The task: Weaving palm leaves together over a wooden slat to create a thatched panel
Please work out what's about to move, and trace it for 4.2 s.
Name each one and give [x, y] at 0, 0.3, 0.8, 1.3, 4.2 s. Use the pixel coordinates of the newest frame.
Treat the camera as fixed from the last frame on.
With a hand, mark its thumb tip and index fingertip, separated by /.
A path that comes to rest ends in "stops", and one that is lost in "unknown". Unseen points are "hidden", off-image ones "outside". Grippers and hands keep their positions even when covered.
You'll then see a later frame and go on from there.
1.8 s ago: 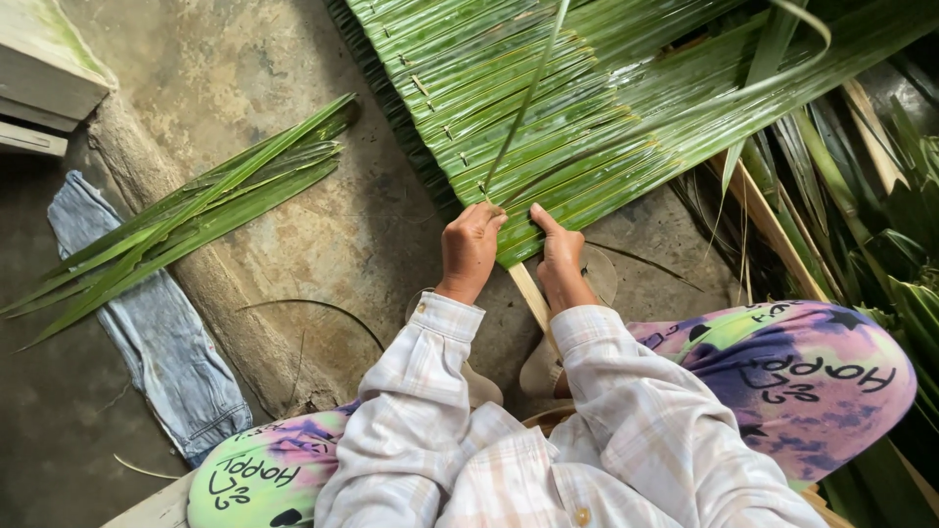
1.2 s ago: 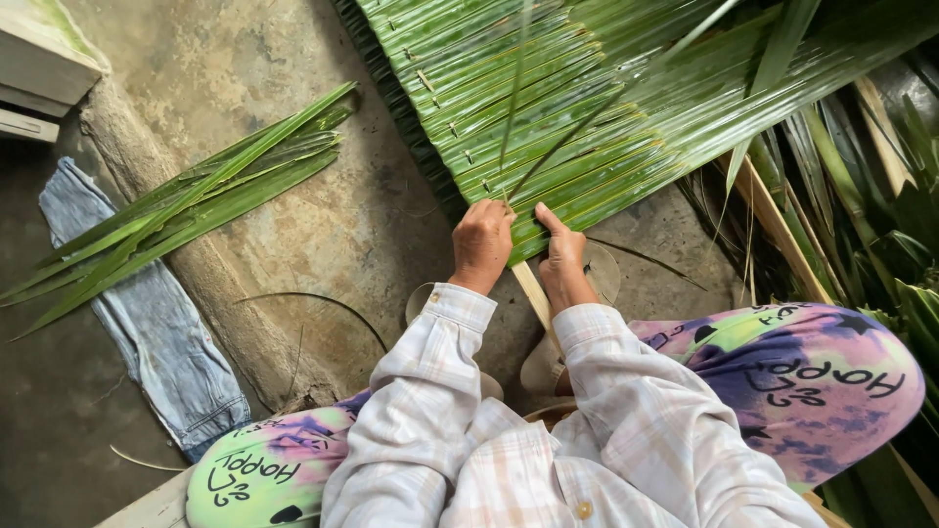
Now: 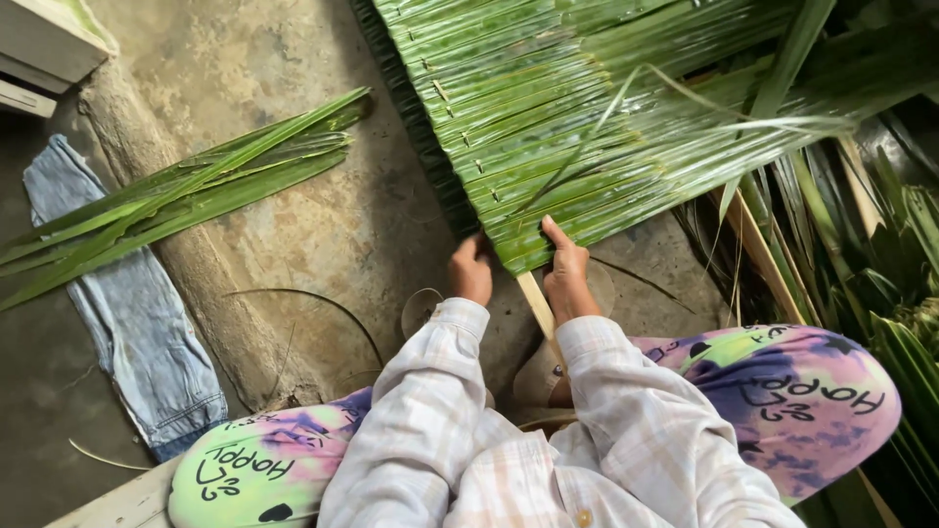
thatched palm leaf panel on a wooden slat: [555, 103] [552, 101] [546, 101] [545, 104] [551, 71]
long thin stitching strip: [587, 144] [587, 144] [563, 136] [581, 135] hidden
left hand: [487, 249]/[488, 234] [513, 278]/[511, 284] [497, 268]/[493, 263] [517, 270]/[516, 270] unknown

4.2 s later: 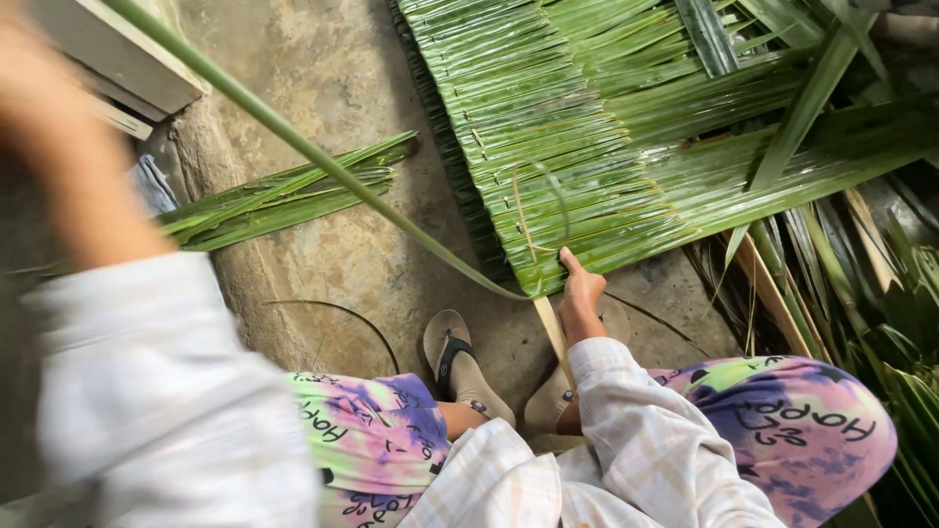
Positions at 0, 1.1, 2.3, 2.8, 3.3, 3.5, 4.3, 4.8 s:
thatched palm leaf panel on a wooden slat: [572, 132] [572, 151] [570, 136] [564, 120] [566, 135] [568, 136] [564, 143] [564, 133]
long thin stitching strip: hidden [525, 136] [533, 322] [516, 237] [538, 337] [513, 306] [532, 330] [533, 337]
right hand: [563, 248]/[581, 270] [552, 247]/[568, 270] [553, 251]/[557, 262] [545, 252]/[551, 267] [549, 247]/[553, 260] [544, 251]/[550, 267] [549, 248]/[557, 267] [548, 246]/[557, 255]

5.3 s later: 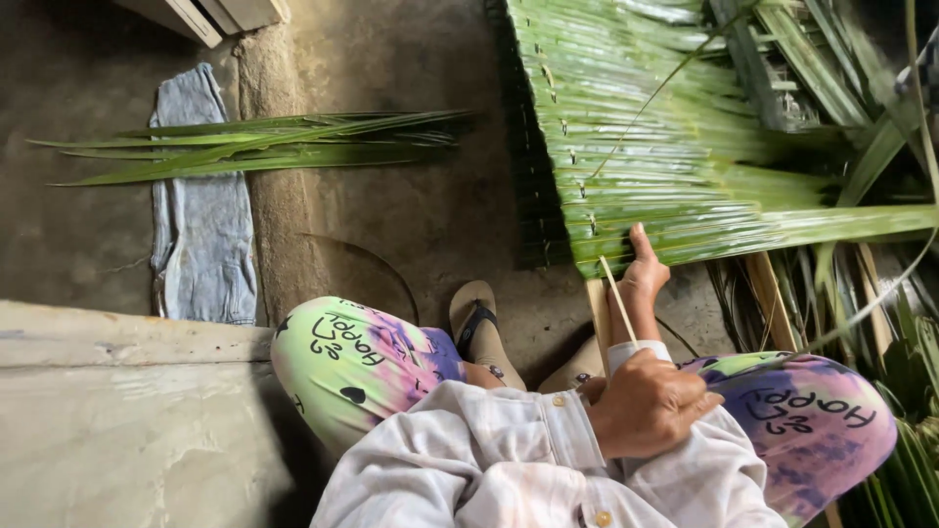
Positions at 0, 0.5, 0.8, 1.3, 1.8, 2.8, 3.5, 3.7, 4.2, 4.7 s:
thatched palm leaf panel on a wooden slat: [648, 120] [632, 131] [639, 143] [648, 142] [676, 114] [623, 140] stops
long thin stitching strip: [624, 311] [730, 305] [683, 228] [889, 201] stops
left hand: [718, 397]/[675, 412] [664, 331]/[647, 354] [578, 218]/[598, 226] [579, 252]/[561, 233] [603, 224]/[581, 199] [506, 295]/[501, 293] [509, 305]/[508, 305] stops
right hand: [634, 224]/[638, 232] [606, 239]/[606, 250] [622, 262]/[578, 290] [588, 301]/[583, 304] [609, 291]/[602, 294] outside outside outside outside outside

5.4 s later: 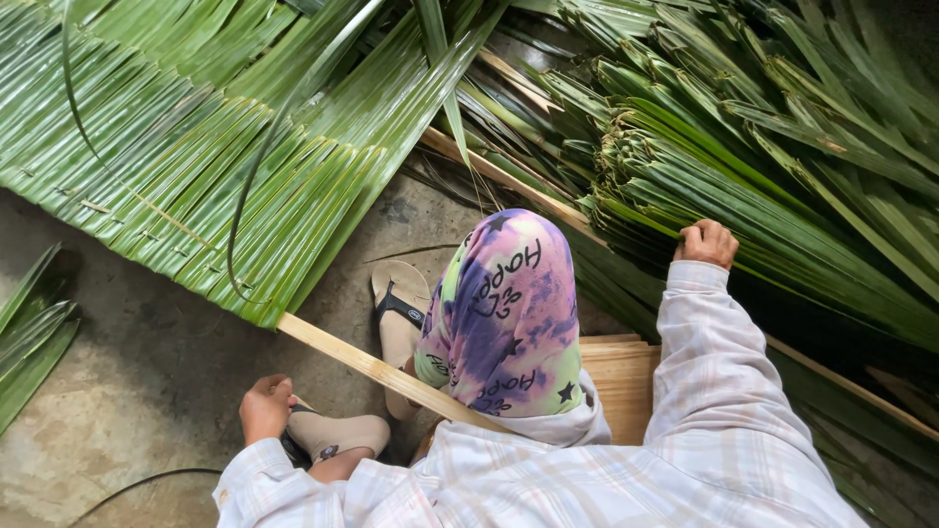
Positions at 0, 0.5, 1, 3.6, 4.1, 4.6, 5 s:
thatched palm leaf panel on a wooden slat: [213, 150] [213, 150] [213, 150] [137, 148] [71, 153] [145, 157] [145, 157]
pair of long green palm leaves: [734, 264] [739, 258] [732, 249] hidden [223, 394] [285, 340] [299, 338]
left hand: [286, 382]/[290, 379] [286, 382]/[289, 379] [286, 383]/[288, 378] [299, 333]/[297, 322] [288, 350]/[304, 348] [352, 361]/[338, 378] [311, 339]/[281, 320]

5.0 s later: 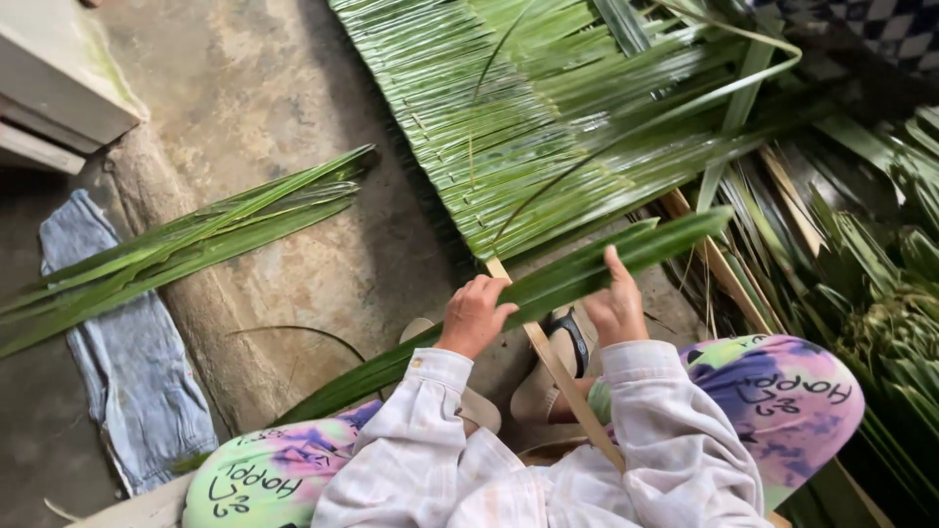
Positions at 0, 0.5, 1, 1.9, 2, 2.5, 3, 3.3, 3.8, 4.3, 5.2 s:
pair of long green palm leaves: [506, 305] [504, 294] [472, 307] [466, 313] [460, 313] [452, 321] [464, 310] stops
left hand: [517, 311]/[508, 284] [500, 293]/[491, 280] [469, 290]/[462, 278] [471, 299]/[466, 288] [473, 296]/[466, 283] [484, 291]/[480, 277] [485, 290]/[485, 270] stops
right hand: [609, 244]/[598, 243] [536, 279]/[543, 268] [553, 271]/[557, 268] [548, 270]/[553, 273] [550, 270]/[558, 276] [564, 255]/[578, 260] [516, 267]/[527, 282] [519, 265]/[528, 274] [518, 264]/[525, 273] [524, 262]/[532, 270] [514, 271]/[523, 281]

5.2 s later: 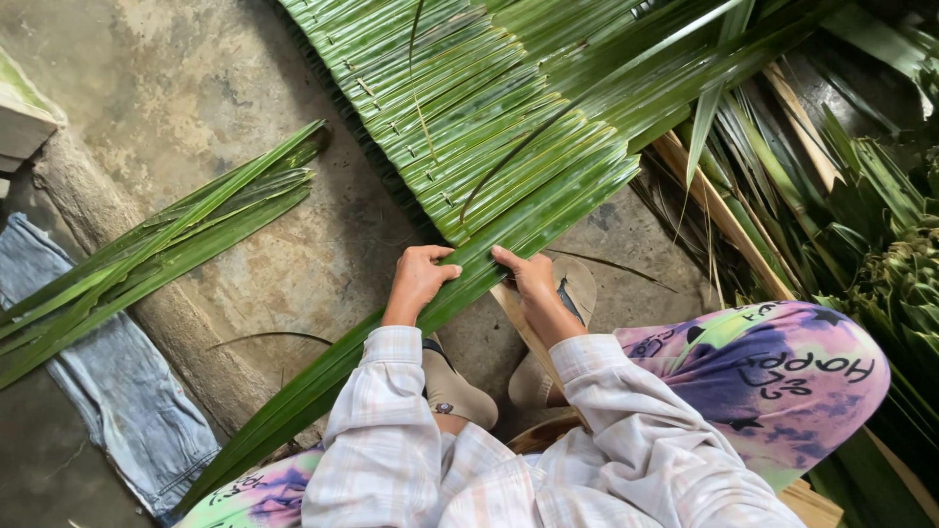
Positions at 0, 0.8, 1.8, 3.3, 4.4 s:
pair of long green palm leaves: [443, 298] [442, 299] [443, 300] [494, 270] [570, 205]
left hand: [461, 270]/[458, 251] [461, 268]/[457, 250] [462, 268]/[458, 250] [492, 249]/[478, 260] [493, 240]/[478, 239]
right hand: [492, 249]/[504, 256] [492, 247]/[505, 255] [493, 247]/[503, 254] [498, 251]/[510, 261] [562, 180]/[578, 192]

